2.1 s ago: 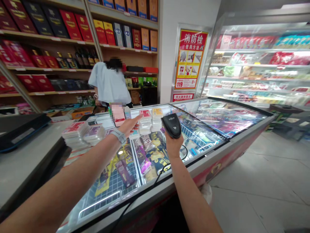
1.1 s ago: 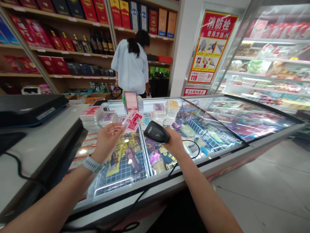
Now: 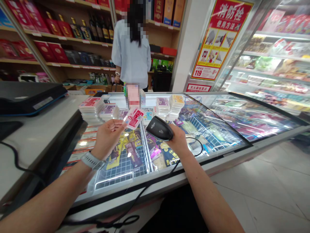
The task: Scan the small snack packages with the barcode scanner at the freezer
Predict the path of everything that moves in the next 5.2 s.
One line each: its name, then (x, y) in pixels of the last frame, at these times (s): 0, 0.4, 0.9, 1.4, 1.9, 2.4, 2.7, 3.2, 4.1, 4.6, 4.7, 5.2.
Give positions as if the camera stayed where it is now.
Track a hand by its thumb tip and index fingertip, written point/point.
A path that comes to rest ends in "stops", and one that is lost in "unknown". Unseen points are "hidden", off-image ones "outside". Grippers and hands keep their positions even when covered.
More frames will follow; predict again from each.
black barcode scanner: (160, 128) (160, 128) (164, 126) (203, 119) (210, 120) (190, 119) (163, 127) (161, 127) stops
red-label snack pack: (134, 117) (125, 115) stops
purple-label snack pack: (163, 102) (163, 102) (163, 102) (163, 102) (164, 103) (151, 105) (140, 110) (138, 110) (140, 114) (142, 116) (142, 116) (135, 112)
left hand: (128, 125)/(124, 124) (126, 117)/(121, 123) (126, 116)/(123, 126) (161, 104)/(154, 112) (163, 105)/(157, 109) (147, 110)/(143, 113) (136, 118)/(133, 120) (133, 118)/(130, 121) (133, 121)/(130, 120) (135, 122)/(131, 121) (135, 122)/(131, 121) (129, 119)/(126, 120)
right hand: (162, 135)/(164, 133) (164, 134)/(165, 132) (167, 133)/(168, 131) (193, 123)/(198, 120) (199, 122)/(202, 121) (185, 124)/(189, 121) (169, 135)/(168, 128) (168, 133)/(166, 125) (166, 135)/(163, 127) stops

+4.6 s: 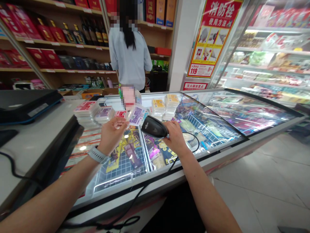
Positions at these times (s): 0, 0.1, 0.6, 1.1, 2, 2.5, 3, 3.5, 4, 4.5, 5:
black barcode scanner: (155, 127) (155, 128) (155, 128) (154, 128) (159, 123) (182, 113) (182, 113) (159, 124) stops
purple-label snack pack: (137, 116) (137, 117) (129, 114) (119, 114) stops
yellow-label snack pack: (158, 104) (158, 104) (158, 104) (158, 104) (158, 104) (158, 104) (156, 104) (133, 115) (134, 116) (129, 114) (104, 111)
right hand: (163, 134)/(159, 127) (163, 134)/(159, 128) (163, 135)/(158, 128) (164, 134)/(158, 128) (167, 131)/(164, 124) (184, 122)/(186, 117) (182, 122)/(185, 117) (165, 131)/(164, 126) stops

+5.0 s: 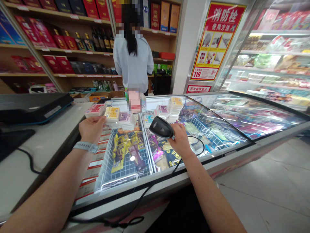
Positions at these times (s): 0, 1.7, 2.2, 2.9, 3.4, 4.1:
black barcode scanner: (162, 127) (190, 116) (163, 127) (161, 127) (162, 127) (169, 122)
purple-label snack pack: (163, 109) (159, 108) (137, 116) (139, 119) (128, 116) (125, 115)
left hand: (106, 117)/(104, 119) (155, 110)/(153, 113) (133, 125)/(128, 124) (134, 127)/(130, 127) (125, 122)/(123, 126) (132, 120)/(131, 130)
right hand: (168, 134)/(166, 129) (190, 123)/(193, 121) (169, 133)/(168, 129) (167, 135)/(166, 130) (167, 134)/(166, 130) (173, 129)/(174, 126)

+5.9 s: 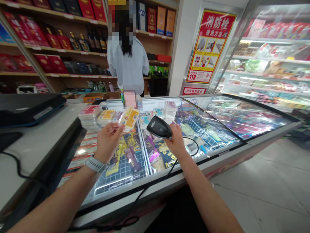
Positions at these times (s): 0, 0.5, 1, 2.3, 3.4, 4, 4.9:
black barcode scanner: (159, 127) (158, 128) (158, 128) (166, 123) (183, 118) (159, 127) (159, 128)
yellow-label snack pack: (130, 118) (134, 121) (133, 121) (106, 114) stops
blue-label snack pack: (158, 112) (158, 112) (158, 112) (158, 112) (156, 113) (133, 120) (124, 116)
left hand: (126, 127)/(122, 127) (128, 129)/(125, 129) (128, 129)/(125, 129) (133, 121)/(130, 129) (149, 113)/(149, 116) (126, 127)/(123, 127) (116, 122)/(115, 125)
right hand: (163, 134)/(164, 131) (161, 136)/(162, 131) (162, 135)/(162, 131) (168, 130)/(169, 127) (180, 126)/(183, 123) (164, 134)/(163, 130) (164, 135)/(163, 131)

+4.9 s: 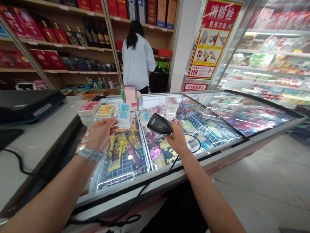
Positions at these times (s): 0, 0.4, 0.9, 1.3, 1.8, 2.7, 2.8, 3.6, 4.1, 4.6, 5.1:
black barcode scanner: (160, 125) (162, 123) (174, 117) (188, 114) (186, 115) (159, 126) (159, 126) (159, 126) (161, 125) (171, 118) (180, 115)
blue-label snack pack: (146, 116) (146, 116) (146, 116) (146, 116) (147, 119) (133, 121) (133, 122) (117, 109) stops
left hand: (116, 118)/(115, 122) (117, 115)/(113, 123) (127, 118)/(127, 113) (153, 124)/(141, 118) (148, 126)/(139, 120) (133, 133)/(125, 122) (133, 133)/(125, 122) (123, 116)/(111, 108) (129, 120)/(119, 108) (154, 124)/(143, 113) (152, 124)/(141, 115)
right hand: (165, 132)/(164, 128) (166, 130)/(166, 127) (176, 125)/(178, 121) (187, 121)/(190, 120) (185, 122)/(188, 120) (164, 133)/(163, 129) (164, 133)/(163, 129) (164, 134)/(163, 128) (165, 132)/(164, 127) (175, 126)/(175, 122) (182, 123)/(184, 120)

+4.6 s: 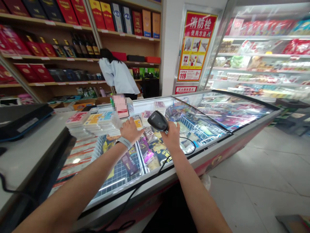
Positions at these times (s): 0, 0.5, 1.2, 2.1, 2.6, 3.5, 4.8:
black barcode scanner: (158, 121) (166, 118) (155, 124) (147, 130) (171, 120) (188, 117) (144, 132)
yellow-label snack pack: (137, 123) (137, 123) (125, 128) (118, 125) (90, 117) (92, 118) (92, 118)
purple-label snack pack: (147, 115) (147, 115) (147, 115) (147, 115) (147, 115) (147, 115) (122, 128)
left hand: (144, 128)/(133, 119) (142, 129)/(131, 121) (125, 139)/(117, 125) (121, 136)/(109, 122) (96, 124)/(83, 118) (155, 117)/(141, 112) (123, 138)/(113, 128)
right hand: (163, 128)/(163, 124) (168, 125)/(170, 122) (158, 130)/(159, 127) (153, 137)/(152, 131) (168, 127)/(172, 122) (182, 123)/(188, 120) (149, 138)/(148, 132)

